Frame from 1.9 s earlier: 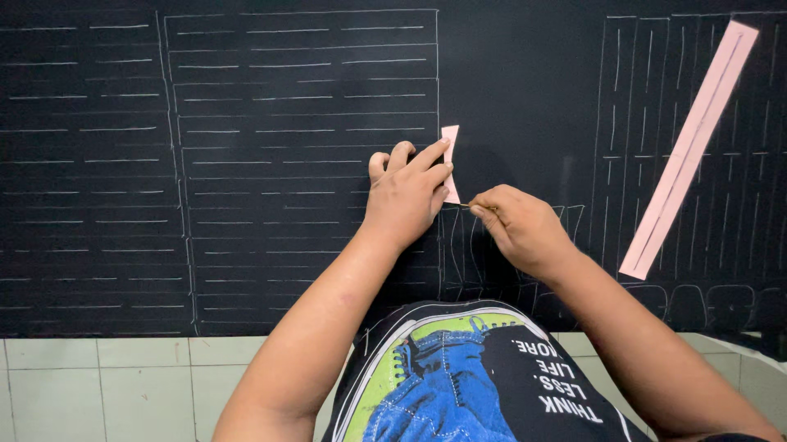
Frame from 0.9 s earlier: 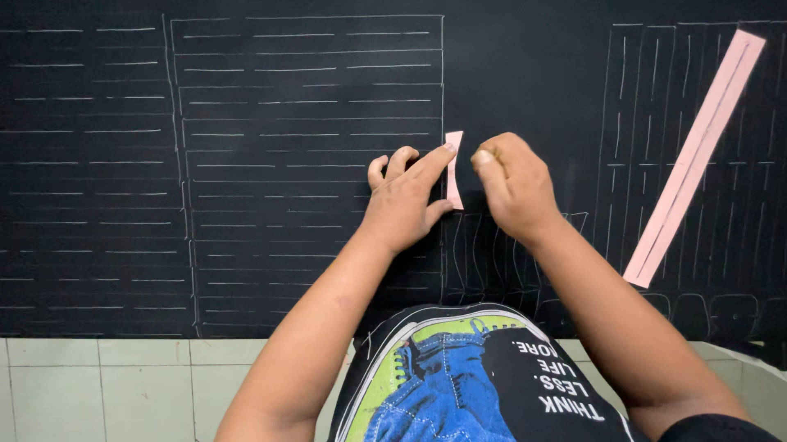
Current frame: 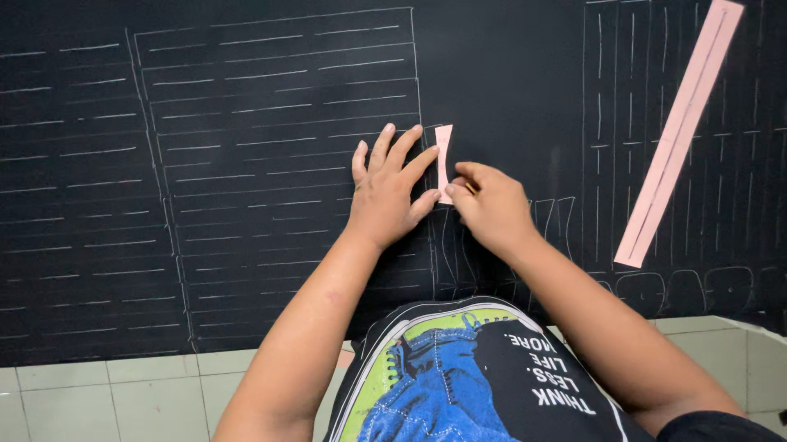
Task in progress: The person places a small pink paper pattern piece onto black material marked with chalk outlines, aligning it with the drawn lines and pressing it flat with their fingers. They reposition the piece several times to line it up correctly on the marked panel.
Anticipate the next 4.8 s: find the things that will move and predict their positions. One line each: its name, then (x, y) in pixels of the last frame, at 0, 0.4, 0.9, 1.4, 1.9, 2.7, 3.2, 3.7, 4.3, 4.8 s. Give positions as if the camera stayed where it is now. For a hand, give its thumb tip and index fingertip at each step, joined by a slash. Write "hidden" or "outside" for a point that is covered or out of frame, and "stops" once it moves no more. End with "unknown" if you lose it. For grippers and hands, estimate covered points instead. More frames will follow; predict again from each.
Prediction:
thin gold marking pen: (471, 185) (482, 172) (482, 182) hidden hidden hidden hidden hidden hidden (463, 121)
left hand: (436, 197)/(434, 150) (435, 194)/(435, 151) (449, 192)/(448, 152) (450, 193)/(448, 152) (449, 192)/(449, 152) (451, 192)/(450, 153) (451, 192)/(454, 168) (466, 196)/(455, 156) (449, 193)/(452, 171) (450, 187)/(447, 172)
right hand: (452, 184)/(460, 161) (461, 173)/(466, 166) (461, 183)/(459, 181) (464, 201)/(465, 181) (463, 202)/(463, 183) (470, 204)/(465, 191) (469, 205)/(463, 191) (456, 141)/(460, 139) (443, 115)/(447, 113) (468, 116)/(474, 113)

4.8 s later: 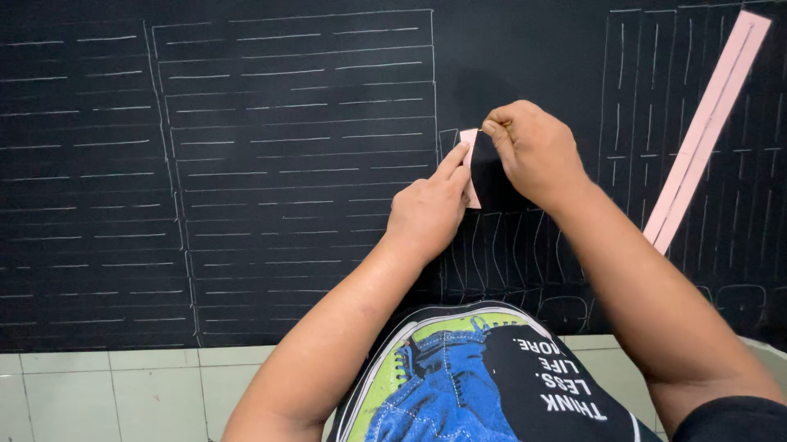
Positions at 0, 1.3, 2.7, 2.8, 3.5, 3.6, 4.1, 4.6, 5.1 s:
small pink paper pattern piece: (469, 168) (469, 167) (489, 172) (489, 171) (487, 169) (486, 170) (486, 170) (488, 168) (489, 164)
thin gold marking pen: (481, 129) (473, 209) (520, 130) (521, 129) hidden hidden hidden hidden (493, 143)
left hand: (464, 193)/(462, 178) (459, 211)/(467, 176) (484, 199)/(482, 159) (486, 198)/(484, 158) (482, 198)/(482, 166) (482, 198)/(482, 166) (477, 191)/(483, 165) (486, 201)/(487, 179) (501, 204)/(493, 164)
right hand: (486, 124)/(492, 121) (477, 213)/(480, 208) (496, 136)/(499, 135) (497, 134)/(500, 135) (499, 199)/(490, 168) (500, 199)/(489, 168) (498, 201)/(488, 169) (508, 169)/(503, 154) (488, 147)/(492, 148)

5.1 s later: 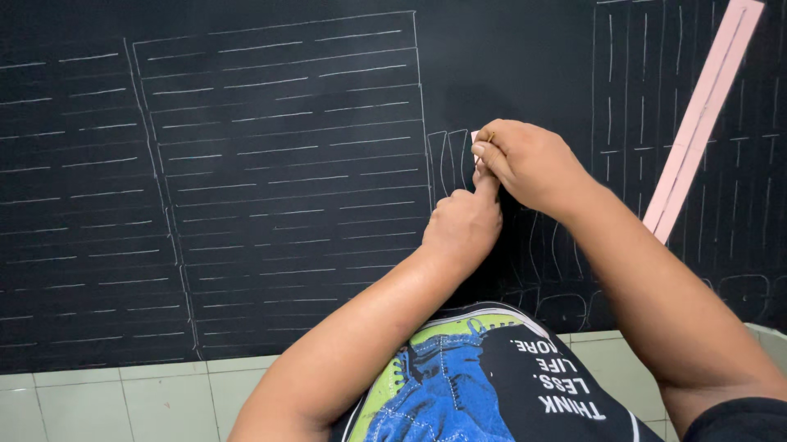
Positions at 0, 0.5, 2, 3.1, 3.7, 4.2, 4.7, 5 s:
small pink paper pattern piece: (480, 161) (482, 166) (480, 170) (501, 170) stops
thin gold marking pen: (481, 141) hidden hidden (532, 124) (529, 124) (521, 127) (524, 176) (525, 177)
left hand: (494, 201)/(484, 161) (485, 200)/(475, 190) (475, 208)/(478, 178) (483, 203)/(490, 169) (501, 209)/(496, 165) (499, 210)/(492, 166) (493, 207)/(494, 166) (487, 197)/(494, 164)
right hand: (476, 145)/(480, 145) (486, 126)/(488, 120) (491, 207)/(493, 200) (515, 136)/(514, 137) (510, 133)/(510, 133) (504, 133)/(505, 128) (511, 182)/(503, 156) (509, 184)/(503, 156)

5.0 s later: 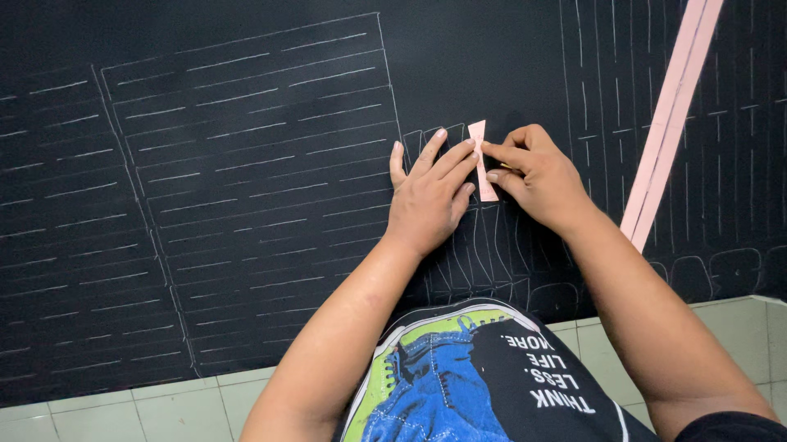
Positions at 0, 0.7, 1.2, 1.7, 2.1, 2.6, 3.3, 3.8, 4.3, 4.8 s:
small pink paper pattern piece: (481, 161) (481, 158) (483, 161) (483, 160) (482, 161) (482, 161) (481, 161) (507, 164) (540, 178) (519, 155)
thin gold marking pen: (508, 167) hidden hidden (493, 120) (511, 200) (496, 204) hidden hidden hidden (561, 181)
left hand: (471, 190)/(475, 157) (479, 186)/(479, 154) (477, 190)/(479, 158) (482, 194)/(480, 159) (482, 195)/(481, 158) (477, 185)/(480, 158) (485, 199)/(477, 141) (482, 193)/(465, 137) (497, 195)/(490, 141) (488, 181)/(484, 140)
right hand: (493, 175)/(484, 147) (496, 133)/(495, 128) (481, 126)/(480, 119) (503, 117)/(505, 113) (515, 203)/(517, 197) (501, 211)/(500, 204) (518, 145)/(510, 147) (510, 188)/(517, 191) (544, 209)/(551, 199) (532, 182)/(532, 181)

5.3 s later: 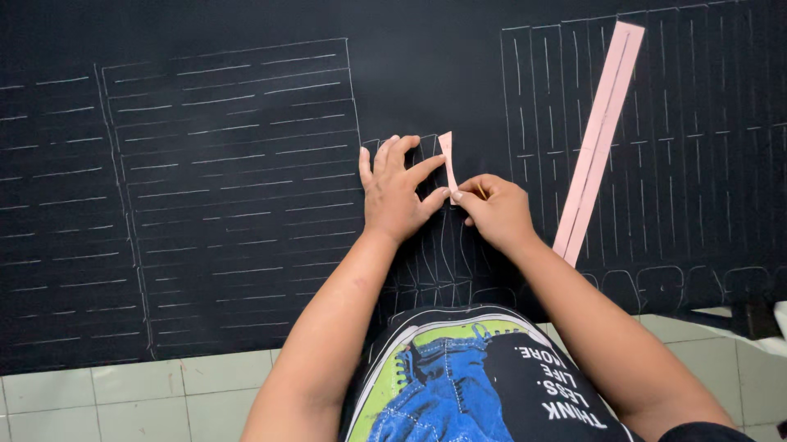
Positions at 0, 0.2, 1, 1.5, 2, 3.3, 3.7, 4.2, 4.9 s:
thin gold marking pen: (483, 192) (482, 197) hidden hidden hidden (467, 187) (468, 205) hidden hidden
left hand: (447, 193)/(441, 160) (448, 194)/(443, 161) (447, 195)/(441, 162) (446, 193)/(442, 162) (462, 196)/(452, 166) (450, 192)/(446, 179) (444, 188)/(444, 175) (455, 203)/(447, 174) (450, 202)/(445, 154)
right hand: (457, 192)/(458, 192) (462, 195)/(460, 187) (468, 201)/(455, 177) (463, 203)/(455, 177) (463, 141)/(459, 135) (473, 191)/(471, 186) (474, 209)/(473, 203) (461, 191)/(463, 186) (465, 184)/(468, 184)

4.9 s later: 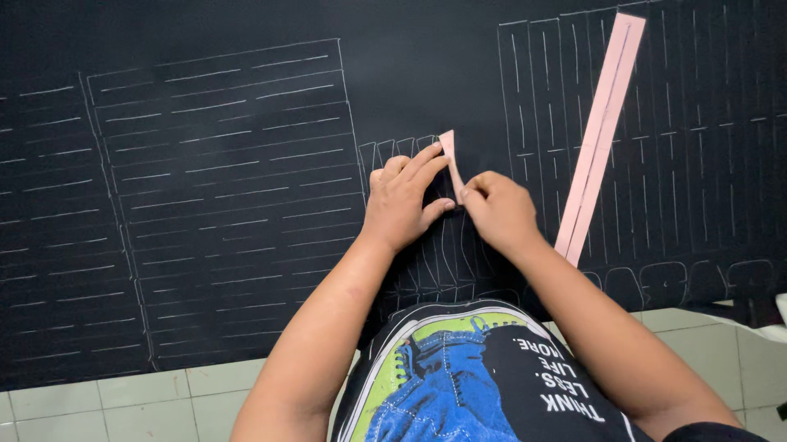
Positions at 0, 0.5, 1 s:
left hand: (450, 206)/(443, 158) (464, 194)/(462, 157) (465, 197)/(462, 159)
right hand: (465, 187)/(468, 187) (480, 192)/(480, 190) (479, 193)/(477, 188)

